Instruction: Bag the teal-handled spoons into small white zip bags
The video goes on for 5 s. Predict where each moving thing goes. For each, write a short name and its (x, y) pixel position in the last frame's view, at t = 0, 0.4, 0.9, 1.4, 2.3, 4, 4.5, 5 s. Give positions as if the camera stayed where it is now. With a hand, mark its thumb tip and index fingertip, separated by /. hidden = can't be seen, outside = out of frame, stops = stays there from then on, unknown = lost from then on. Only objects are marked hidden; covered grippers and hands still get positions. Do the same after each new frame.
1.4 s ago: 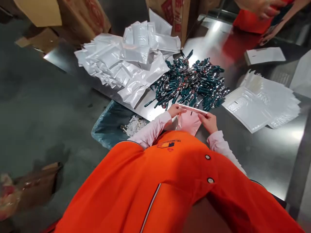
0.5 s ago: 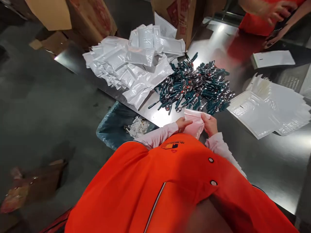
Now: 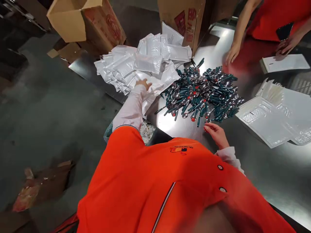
bunch of teal-handled spoons: hidden hidden hidden (183, 93) (197, 100) (210, 131) (206, 129) (191, 115)
left hand: (151, 83)/(145, 81) (139, 107)/(132, 105) (180, 102)/(183, 99) (184, 100)/(183, 92) (196, 103)/(197, 100) (216, 135)/(214, 131) unknown
right hand: (204, 127)/(204, 124) (204, 135)/(204, 134) (204, 119)/(202, 118) (201, 129)/(201, 129) (199, 101)/(196, 94) unknown

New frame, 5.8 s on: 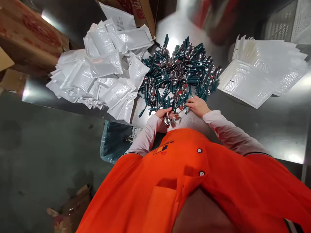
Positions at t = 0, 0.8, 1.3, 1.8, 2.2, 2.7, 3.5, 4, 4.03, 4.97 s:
bunch of teal-handled spoons: hidden (164, 112) (175, 102) (181, 101) (169, 103) (166, 99) (171, 96) (171, 100) (171, 100) (198, 104)
right hand: (187, 106)/(183, 107) (173, 90)/(170, 89) (188, 92)/(185, 91) unknown

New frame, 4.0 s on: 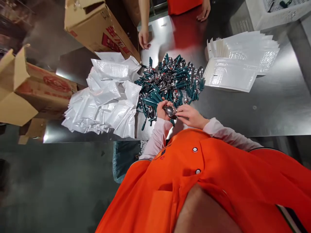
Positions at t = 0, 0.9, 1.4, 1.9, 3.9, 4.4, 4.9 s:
bunch of teal-handled spoons: (163, 105) (188, 102) (176, 107) (187, 114) (177, 120) (179, 126) (178, 121)
white padded bag: (229, 76) (229, 76) (231, 74) (219, 104) (178, 133) (180, 129) (184, 131)
left hand: (163, 96)/(165, 99) (191, 114)/(186, 103) (177, 114)/(177, 109) (187, 119)/(184, 116) (173, 114)/(177, 111) (179, 132)/(178, 128) (175, 122)/(172, 122)
right hand: (178, 115)/(177, 115) (182, 100)/(188, 93) (212, 73)/(220, 65) (203, 108)/(202, 104) (173, 130)/(173, 119) (183, 130)/(181, 128) (183, 116)/(185, 115)

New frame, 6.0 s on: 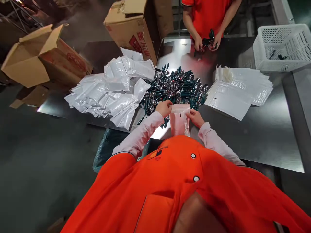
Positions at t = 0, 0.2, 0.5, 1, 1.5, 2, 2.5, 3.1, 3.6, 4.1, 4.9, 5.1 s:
white padded bag: (180, 120) (180, 122) (179, 123) (181, 120) (182, 123) (184, 123) (157, 110) (120, 98) (119, 102) stops
left hand: (170, 107)/(173, 105) (179, 108)/(181, 107) (181, 103)/(179, 105) (178, 110)/(174, 109) (175, 110)/(175, 110) (179, 113)/(178, 113) (152, 118)/(152, 114) (121, 108)/(116, 104) (140, 128)/(140, 127) unknown
right hand: (184, 112)/(186, 112) (183, 110)/(184, 110) (182, 111)/(182, 110) (185, 112)/(186, 112) (191, 109)/(190, 110) (182, 110)/(184, 112) (185, 111)/(185, 110) (175, 122)/(178, 122) (171, 121)/(169, 121) (167, 124)/(167, 125) (162, 110)/(162, 109) (168, 113)/(168, 111)

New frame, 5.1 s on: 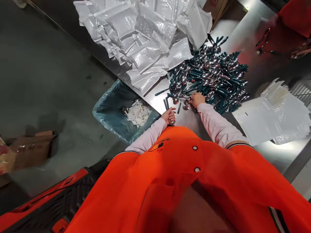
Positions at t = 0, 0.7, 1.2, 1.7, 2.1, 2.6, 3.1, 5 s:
bunch of teal-handled spoons: (170, 113) (184, 109) (165, 108) (169, 109) (164, 110) (170, 107) hidden (182, 111)
left hand: (173, 105)/(175, 109) (190, 100)/(186, 106) (165, 100)/(169, 106) (173, 102)/(173, 108) (167, 102)/(170, 108) (174, 100)/(174, 106) unknown
right hand: (191, 101)/(191, 98) (184, 113)/(183, 114) (179, 109)/(182, 107) (177, 106)/(175, 106) (186, 103)/(186, 103) (177, 110)/(178, 113) (197, 98)/(196, 97) (185, 119)/(188, 121)

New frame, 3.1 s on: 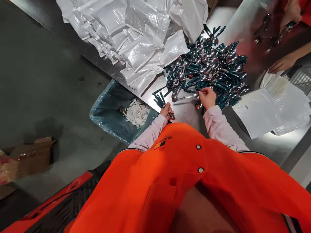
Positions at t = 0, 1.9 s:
right hand: (196, 95)/(195, 93) (185, 117)/(188, 119)

